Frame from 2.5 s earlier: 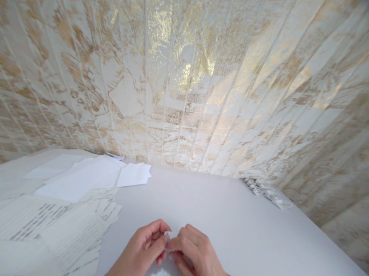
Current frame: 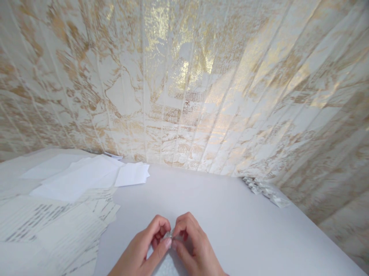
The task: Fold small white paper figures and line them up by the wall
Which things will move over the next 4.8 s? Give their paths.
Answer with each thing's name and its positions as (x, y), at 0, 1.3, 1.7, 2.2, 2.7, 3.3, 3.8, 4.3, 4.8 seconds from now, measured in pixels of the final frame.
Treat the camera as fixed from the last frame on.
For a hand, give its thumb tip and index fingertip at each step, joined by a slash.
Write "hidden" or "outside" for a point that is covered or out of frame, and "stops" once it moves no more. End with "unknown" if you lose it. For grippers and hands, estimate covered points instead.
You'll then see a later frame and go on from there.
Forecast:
small folded white paper figure: (170, 237) (169, 236) (169, 241) (167, 245) (171, 245) (171, 237) (172, 236) (171, 239) (167, 244)
left hand: (172, 235)/(169, 243) (165, 231)/(168, 237) (176, 246)/(176, 243) (175, 243)/(168, 256) (174, 239)/(169, 256) (170, 228)/(169, 242) (169, 229)/(173, 239) (170, 232)/(176, 238) (166, 249)/(177, 244)
right hand: (180, 242)/(173, 241) (182, 230)/(180, 236) (178, 235)/(179, 240) (172, 243)/(175, 246) (172, 239)/(176, 245) (176, 235)/(175, 240) (178, 229)/(178, 238) (178, 238)/(175, 240) (178, 247)/(174, 238)

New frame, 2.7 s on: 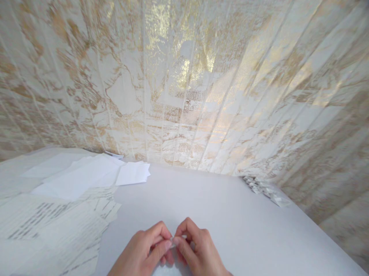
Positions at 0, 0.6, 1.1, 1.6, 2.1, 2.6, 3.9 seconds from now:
small folded white paper figure: (171, 243) (172, 235) (173, 234) (172, 238) (168, 243) (171, 238) (168, 242)
left hand: (174, 238)/(170, 254) (171, 227)/(170, 241) (170, 227)/(173, 237) (171, 231)/(176, 237) (167, 247)/(177, 243) (168, 239)/(174, 237) (168, 243)/(172, 248)
right hand: (173, 237)/(177, 243) (176, 233)/(176, 238) (179, 228)/(179, 236) (178, 236)/(175, 239) (179, 245)/(175, 237) (182, 241)/(177, 231) (180, 247)/(174, 248)

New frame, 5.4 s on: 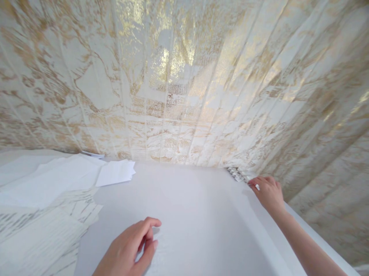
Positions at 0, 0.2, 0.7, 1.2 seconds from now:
right hand: (251, 184)/(248, 186) (250, 186)/(247, 187) (247, 183)/(243, 184) (240, 181)/(242, 181)

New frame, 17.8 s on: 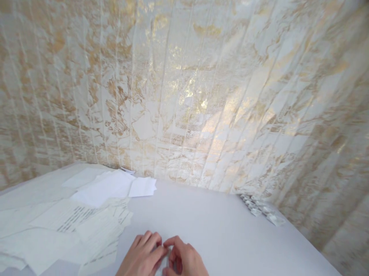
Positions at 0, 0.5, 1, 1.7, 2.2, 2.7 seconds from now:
small white printed paper piece: (164, 259) (164, 273) (164, 275) (166, 270) (167, 256) (164, 274)
left hand: (160, 256)/(165, 262) (152, 261)/(162, 269) (154, 267)/(155, 272) unknown
right hand: (173, 275)/(163, 249) (177, 266)/(166, 266) (170, 267)/(166, 266) (180, 264)/(170, 256) (170, 263)/(169, 260) (171, 268)/(165, 265)

